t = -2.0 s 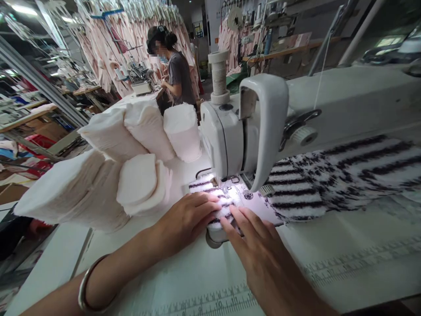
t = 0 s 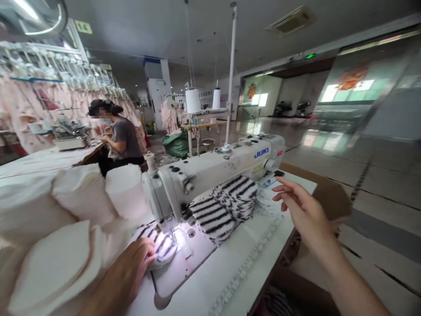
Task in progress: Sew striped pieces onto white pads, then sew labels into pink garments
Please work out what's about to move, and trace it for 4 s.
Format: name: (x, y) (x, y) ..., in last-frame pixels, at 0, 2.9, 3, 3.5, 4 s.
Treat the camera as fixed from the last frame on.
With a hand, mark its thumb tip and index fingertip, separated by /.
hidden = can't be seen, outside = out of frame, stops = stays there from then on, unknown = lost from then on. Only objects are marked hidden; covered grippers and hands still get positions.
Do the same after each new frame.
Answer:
black-striped plush piece with white backing: (157, 244) hidden (176, 301) (181, 304) (179, 297)
right hand: (284, 193)/(277, 180) (283, 204)/(270, 195) (260, 253)/(248, 245) (211, 305)/(207, 309) (196, 310)/outside

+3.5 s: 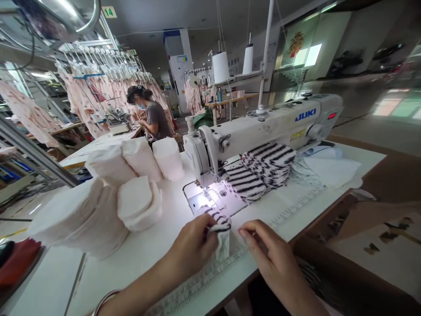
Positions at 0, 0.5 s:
left hand: (216, 233)/(219, 235) (229, 239)/(216, 229)
right hand: (244, 233)/(240, 236) (232, 231)/(225, 239)

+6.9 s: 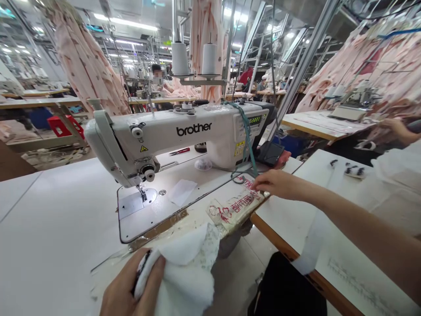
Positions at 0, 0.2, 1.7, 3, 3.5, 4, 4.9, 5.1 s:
black-striped plush piece with white backing: hidden (178, 272) (180, 267) (96, 265) stops
teal fabric strap: (250, 149) (249, 144) (234, 151) (240, 148) (255, 144) (262, 148) (262, 153) (262, 153)
red thread snips: (180, 151) (180, 151) (180, 151) (180, 151) (188, 159) (210, 207) (225, 221) (226, 221)
right hand: (258, 186)/(253, 192) (252, 172)/(245, 176) (255, 184)/(244, 185) (248, 180)/(249, 186) (280, 172)/(267, 173) (281, 179)/(272, 178) (279, 182)/(268, 183) (278, 181)/(270, 183)

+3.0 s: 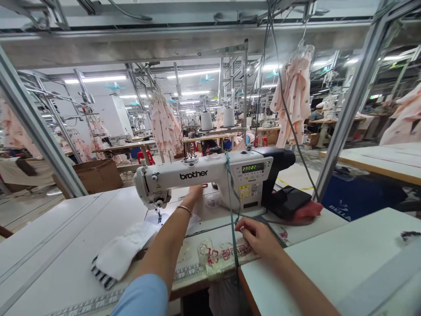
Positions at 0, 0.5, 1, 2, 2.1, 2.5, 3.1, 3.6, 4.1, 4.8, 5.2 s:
teal fabric strap: (232, 193) (233, 194) (234, 199) (233, 203) (233, 203) (245, 205) (269, 208) (226, 210) (230, 205) (229, 212) (230, 208)
red thread snips: (205, 186) (205, 192) (208, 244) (219, 264) (219, 265) (212, 258) (212, 264) (217, 266) (224, 267) (225, 270) (222, 271)
left hand: (208, 188)/(205, 184) (207, 196)/(205, 194) (212, 241)/(215, 236) (218, 258)/(223, 254) (218, 259)/(223, 255) (210, 254)/(215, 250) (205, 270)/(212, 265) (203, 274)/(208, 252) (208, 278)/(213, 245) (211, 277)/(219, 258) (211, 278)/(217, 261)
right hand: (234, 225)/(238, 233) (250, 224)/(246, 223) (247, 232)/(244, 229) (242, 234)/(240, 233) (241, 232)/(242, 233) (293, 196)/(291, 201) (368, 291)/(362, 298) (223, 259)/(228, 258) (219, 257)/(228, 256) (216, 267)/(221, 266) (217, 263)/(221, 260)

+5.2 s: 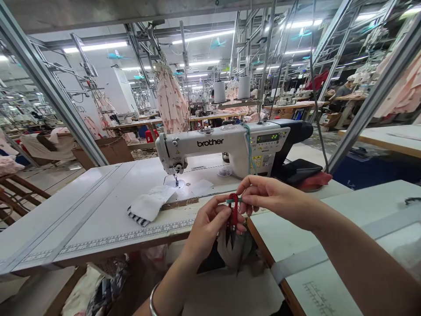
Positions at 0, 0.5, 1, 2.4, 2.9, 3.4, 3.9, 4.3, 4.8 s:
teal fabric strap: (250, 158) (249, 158) (248, 158) (256, 153) (257, 152) (254, 150) (252, 151) (253, 150) (247, 158)
red thread snips: (232, 219) (231, 220) (224, 217) (243, 204) (247, 199) (247, 198) (246, 193) (236, 197) (237, 206)
left hand: (232, 207)/(236, 200) (231, 208)/(234, 200) (227, 201)/(222, 201) (249, 177)/(243, 185) (252, 178)/(245, 183) (246, 179)/(239, 182) (248, 186)/(236, 182) (238, 181)/(238, 175) (237, 190)/(242, 185)
right hand: (239, 196)/(240, 197) (239, 198)/(238, 197) (233, 199)/(223, 196) (258, 181)/(252, 186) (253, 178)/(255, 179) (255, 180)/(255, 185) (250, 182)/(249, 180) (245, 185)/(247, 182) (245, 188)/(246, 194)

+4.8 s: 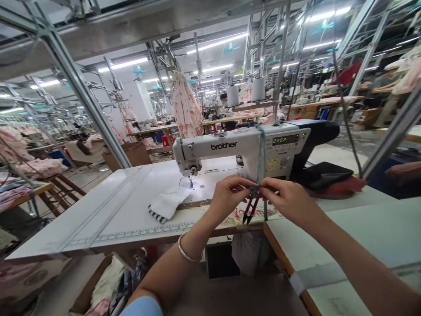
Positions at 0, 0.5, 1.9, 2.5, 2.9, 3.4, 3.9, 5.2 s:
teal fabric strap: (261, 160) (249, 155) (263, 153) (264, 153) (264, 155) (263, 154) (264, 153) (249, 149)
red thread snips: (251, 207) (248, 200) (260, 205) (262, 203) (261, 205) (259, 201) (265, 201) (251, 199)
left hand: (250, 192)/(256, 187) (244, 184)/(244, 186) (263, 188)/(257, 189) (258, 183)/(252, 184) (254, 184)/(252, 183) (256, 192)/(252, 180) (258, 189)/(260, 186) (247, 174)/(246, 180)
right hand: (259, 190)/(260, 196) (266, 190)/(265, 197) (264, 183)/(261, 186) (265, 184)/(262, 186) (261, 185)/(257, 190) (263, 184)/(258, 191) (264, 183)/(262, 188) (258, 192)/(260, 199)

